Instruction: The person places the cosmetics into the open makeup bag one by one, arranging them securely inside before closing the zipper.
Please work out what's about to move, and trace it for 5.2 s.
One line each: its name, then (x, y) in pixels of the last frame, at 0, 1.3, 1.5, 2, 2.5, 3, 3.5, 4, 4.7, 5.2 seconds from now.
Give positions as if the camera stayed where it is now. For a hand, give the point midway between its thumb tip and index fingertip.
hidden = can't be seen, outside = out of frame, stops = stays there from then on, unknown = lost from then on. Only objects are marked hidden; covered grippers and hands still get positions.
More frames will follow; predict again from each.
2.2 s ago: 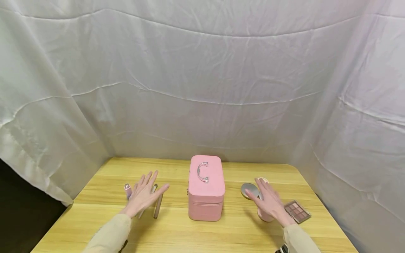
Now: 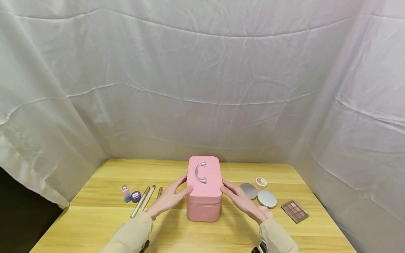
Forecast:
left hand: (191, 180) (191, 175) (191, 174) (194, 173) (194, 170) (191, 169) (184, 168) (174, 168) (169, 173) (168, 177)
right hand: (222, 183) (218, 175) (217, 174) (214, 172) (208, 169) (215, 176) (222, 188) (221, 190) (228, 193) (230, 194)

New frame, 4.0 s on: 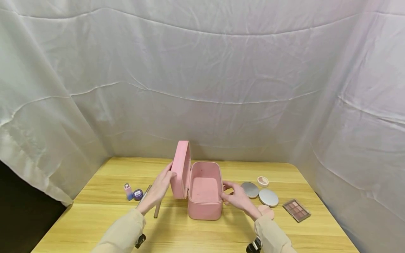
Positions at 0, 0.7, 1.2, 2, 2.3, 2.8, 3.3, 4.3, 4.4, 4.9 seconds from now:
left hand: (176, 166) (171, 172) (170, 176) stops
right hand: (223, 189) (230, 192) (232, 193) (232, 192) (234, 191) (263, 183) (288, 185) (294, 203) stops

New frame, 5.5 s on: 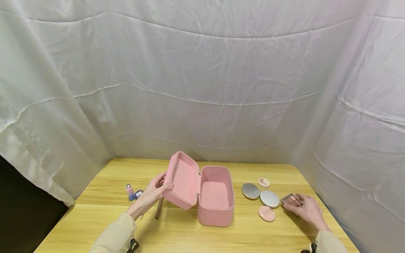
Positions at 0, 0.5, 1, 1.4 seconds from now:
eyeshadow palette: (293, 202) (287, 191) (275, 177) (262, 169)
right hand: (292, 198) (286, 189) (273, 176) (260, 168)

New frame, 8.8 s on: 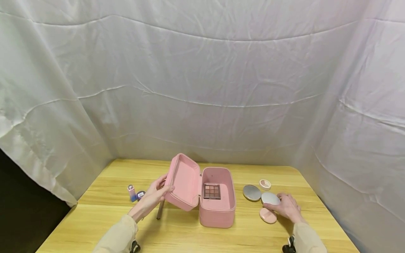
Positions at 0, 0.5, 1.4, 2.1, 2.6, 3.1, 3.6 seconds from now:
round silver compact: (271, 200) (271, 200) (271, 197) (269, 188) (262, 182) (250, 173) (239, 170)
right hand: (272, 200) (271, 200) (269, 199) (268, 191) (261, 183) (249, 174) (238, 170)

